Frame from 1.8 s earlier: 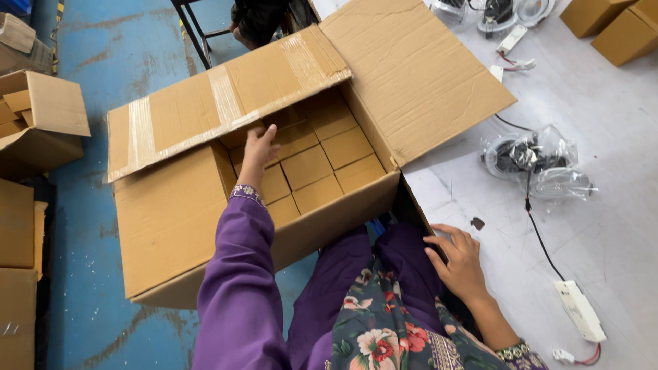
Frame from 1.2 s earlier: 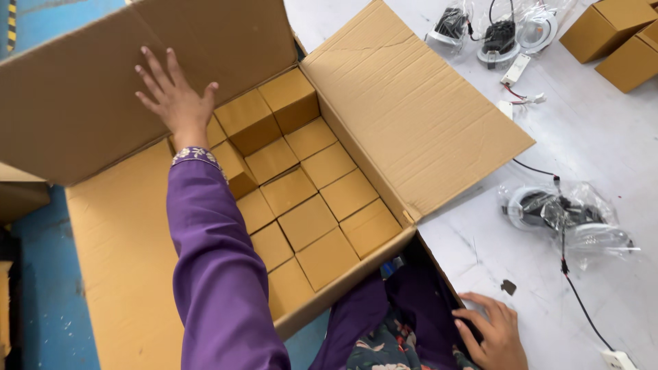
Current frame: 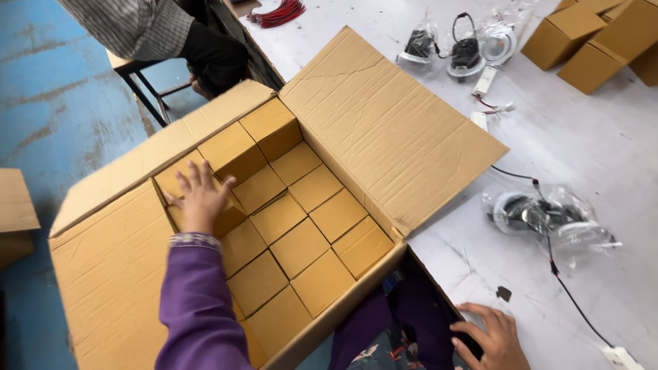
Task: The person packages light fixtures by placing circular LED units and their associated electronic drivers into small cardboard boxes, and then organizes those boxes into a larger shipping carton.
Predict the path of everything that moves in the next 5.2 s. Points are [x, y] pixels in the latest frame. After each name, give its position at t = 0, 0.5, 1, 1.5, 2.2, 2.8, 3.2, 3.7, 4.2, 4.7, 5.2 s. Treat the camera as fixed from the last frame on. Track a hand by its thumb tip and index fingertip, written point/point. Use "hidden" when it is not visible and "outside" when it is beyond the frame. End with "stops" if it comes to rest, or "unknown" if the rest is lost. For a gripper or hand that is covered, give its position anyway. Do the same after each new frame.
small brown cardboard box: [214, 213] [214, 229] [285, 245] [291, 254] [583, 365] [568, 355] [550, 337] [539, 332] [555, 348] outside outside
left hand: [233, 175]/[204, 157] [230, 242]/[240, 203] [294, 264]/[253, 242] [299, 269]/[260, 246] outside/[534, 306] [509, 365]/[520, 344] [505, 355]/[508, 344] [504, 355]/[507, 343] [501, 360]/[504, 345] [525, 351]/[520, 319] [507, 356]/[517, 306]
right hand: [455, 342]/[457, 331] [455, 356]/[455, 340] [454, 360]/[456, 343] [455, 362]/[457, 348] [551, 359]/[582, 334] [533, 361]/[558, 335] [516, 358]/[536, 311] [520, 348]/[538, 297] [584, 306]/[584, 287] [581, 336]/[595, 315] outside/[537, 343]

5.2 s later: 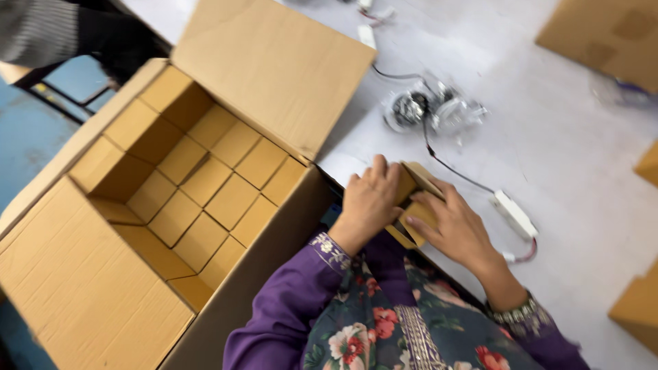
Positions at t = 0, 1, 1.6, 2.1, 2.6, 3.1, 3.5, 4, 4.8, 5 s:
small brown cardboard box: [414, 203] [384, 186] [377, 173] [377, 173] [386, 165] [396, 163] [395, 167] [382, 160] [395, 161] [397, 162]
bagged round LED light: [455, 110] [455, 110] [455, 112] [496, 96] [554, 132] [489, 157] [445, 152] [419, 156] [401, 174] [404, 176]
white LED driver with wires: [367, 37] [367, 37] [367, 37] [381, 50] [549, 89] [522, 117] [483, 157] stops
left hand: [399, 214]/[393, 170] [321, 202]/[330, 202] [323, 211]/[311, 189] [341, 217]/[323, 192] [389, 206]/[350, 148] [399, 207]/[364, 152] [398, 210]/[366, 155] [389, 183]/[359, 141] [375, 184]/[365, 160] [376, 195]/[350, 159]
right hand: [407, 219]/[417, 194] [435, 202]/[433, 182] [443, 106]/[462, 82] [521, 65]/[503, 64] [598, 119]/[569, 106] [523, 148]/[492, 122] [433, 163]/[466, 126] [418, 164]/[444, 129] [399, 196]/[412, 167] [418, 193]/[423, 163]

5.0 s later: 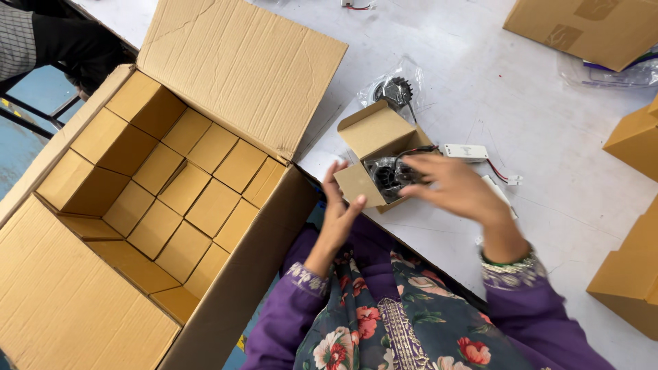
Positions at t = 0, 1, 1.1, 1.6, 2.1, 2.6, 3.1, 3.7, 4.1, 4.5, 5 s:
small brown cardboard box: [382, 162] [390, 164] [389, 165] [391, 165] [395, 167] [393, 167] [401, 162] [395, 161] [389, 161] stops
bagged round LED light: [391, 176] [396, 176] [396, 176] [396, 176] [396, 176] [396, 176] [414, 177] [407, 178] stops
white LED driver with wires: [466, 153] [424, 136] [386, 154] [415, 124] [400, 148] [388, 156] [395, 152] stops
left hand: [363, 195]/[334, 160] [388, 179]/[352, 138] [382, 181]/[350, 143] [375, 186]/[361, 157] [373, 195]/[376, 183] [371, 187]/[361, 180] [387, 185]/[393, 184] [394, 214]/[383, 204] [313, 165]/[312, 154] [350, 172]/[331, 145] [380, 184]/[348, 150]
right hand: [406, 190]/[408, 158] [437, 136]/[436, 115] [400, 151]/[388, 140] [420, 131]/[421, 114] [411, 151]/[404, 139] [418, 149]/[407, 147] [473, 141]/[474, 139] [419, 187]/[421, 182] [473, 150]/[475, 147] [423, 175]/[428, 169] [425, 171]/[427, 164]

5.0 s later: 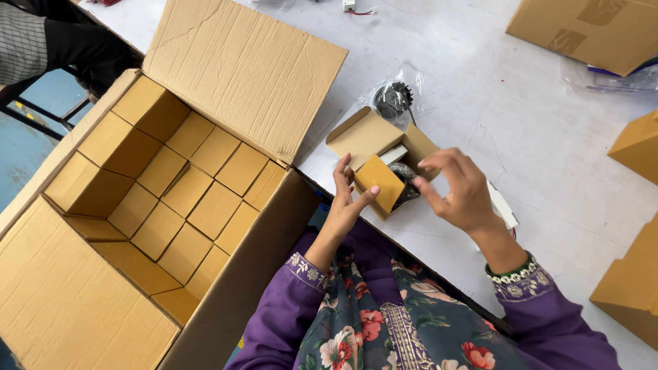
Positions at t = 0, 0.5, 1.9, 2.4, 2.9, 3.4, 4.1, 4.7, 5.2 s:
small brown cardboard box: [383, 170] [384, 169] [378, 172] [377, 171] [397, 170] [382, 177] stops
left hand: [376, 187]/[346, 154] [377, 189]/[348, 157] [381, 180]/[345, 152] [379, 181]/[321, 161] [403, 202]/[380, 173] [395, 210]/[397, 198] [393, 213]/[402, 198] [348, 184]/[328, 160] [349, 181]/[346, 163]
right hand: [421, 175]/[422, 167] [417, 170]/[408, 167] [401, 201]/[394, 164] [396, 200]/[398, 175] [400, 201]/[425, 170] [418, 188]/[419, 179] [419, 186]/[419, 181] [377, 223]/[416, 164] [370, 218]/[406, 172]

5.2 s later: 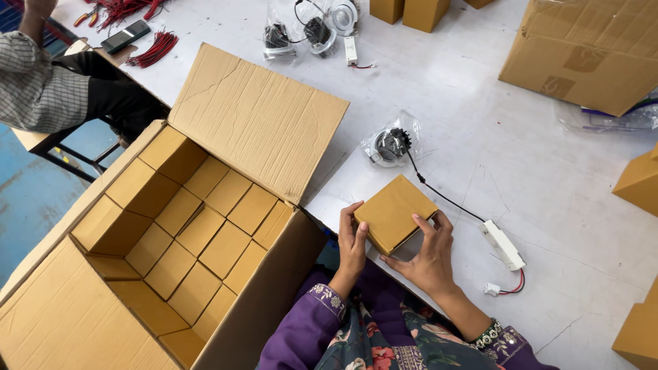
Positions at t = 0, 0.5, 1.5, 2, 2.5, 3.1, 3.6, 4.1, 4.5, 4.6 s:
small brown cardboard box: [396, 214] [407, 207] outside hidden hidden hidden hidden hidden hidden hidden
bagged round LED light: [391, 145] [391, 145] [391, 145] [391, 145] [391, 145] [391, 145] [391, 145] [394, 152] [405, 168] [408, 173]
left hand: [365, 221]/[362, 204] [357, 222]/[353, 199] [378, 220]/[364, 200] [380, 223]/[367, 203] [383, 228]/[368, 207] [392, 237]/[382, 215] [387, 237]/[383, 222] [384, 235]/[381, 223] stops
right hand: [384, 257]/[419, 215] [394, 249]/[435, 207] outside unknown

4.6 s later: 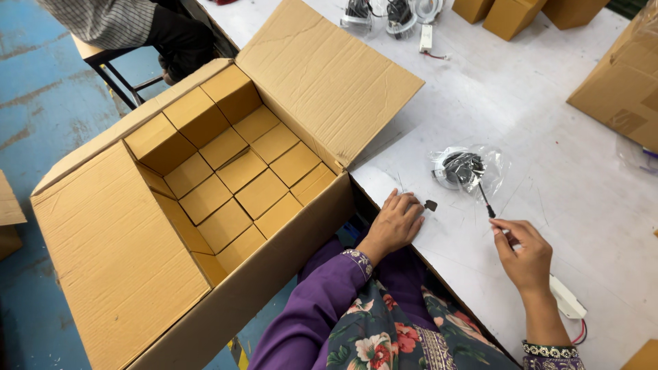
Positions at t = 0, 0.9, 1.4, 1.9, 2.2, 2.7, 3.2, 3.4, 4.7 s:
small brown cardboard box: [230, 91] [230, 91] [230, 91] [225, 85] [228, 82] [233, 90] [276, 95] [379, 158] [449, 244]
left hand: [421, 220]/[422, 209] [324, 164]/[325, 160] [280, 130]/[280, 129] [251, 100]/[224, 78] [248, 107]/[228, 86] [237, 104]/[236, 99] [273, 111]/[265, 107] [364, 170]/[357, 163] [457, 229]/[461, 199]
right hand: [495, 229]/[493, 218] [402, 275]/[403, 257] [409, 264]/[409, 259] [410, 268]/[411, 265] [407, 268]/[409, 268] [408, 263]/[410, 262] [403, 264]/[406, 258] [410, 258]/[437, 234] [454, 286]/[456, 225]

